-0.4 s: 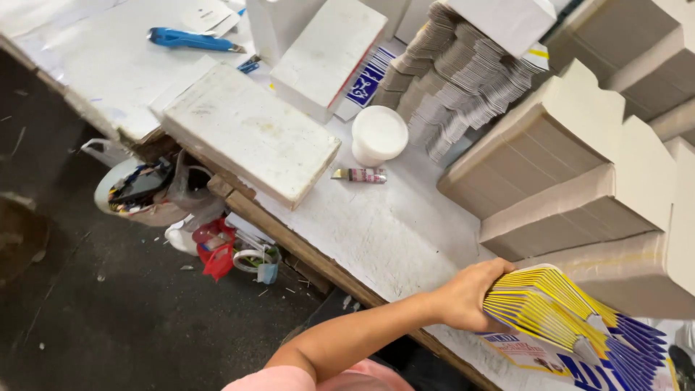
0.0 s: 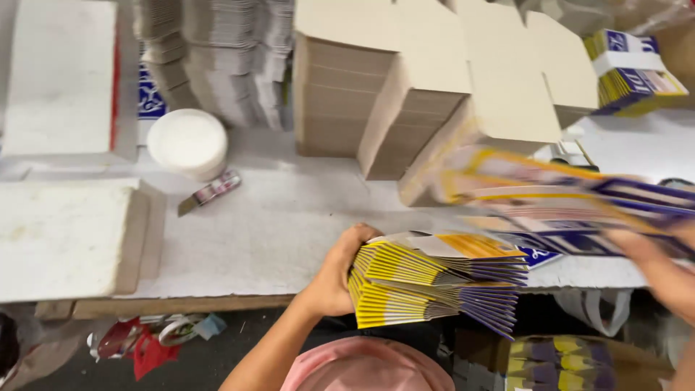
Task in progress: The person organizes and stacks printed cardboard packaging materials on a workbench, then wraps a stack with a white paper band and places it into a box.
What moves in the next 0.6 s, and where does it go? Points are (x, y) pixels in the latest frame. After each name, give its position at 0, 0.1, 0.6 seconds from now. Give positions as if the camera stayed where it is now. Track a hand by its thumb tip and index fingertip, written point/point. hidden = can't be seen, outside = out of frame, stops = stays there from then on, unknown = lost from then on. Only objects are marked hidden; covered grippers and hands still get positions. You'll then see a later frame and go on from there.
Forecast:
thick stack of yellow and blue folded cartons: (434, 282) (436, 281) (443, 259)
small bunch of yellow and blue printed cartons: (570, 204) (512, 202) (470, 193)
left hand: (387, 287)/(382, 241) (391, 289)/(384, 243) (409, 271)/(402, 220)
right hand: (593, 229)/(601, 214) (558, 228)/(570, 213) (503, 229)/(512, 186)

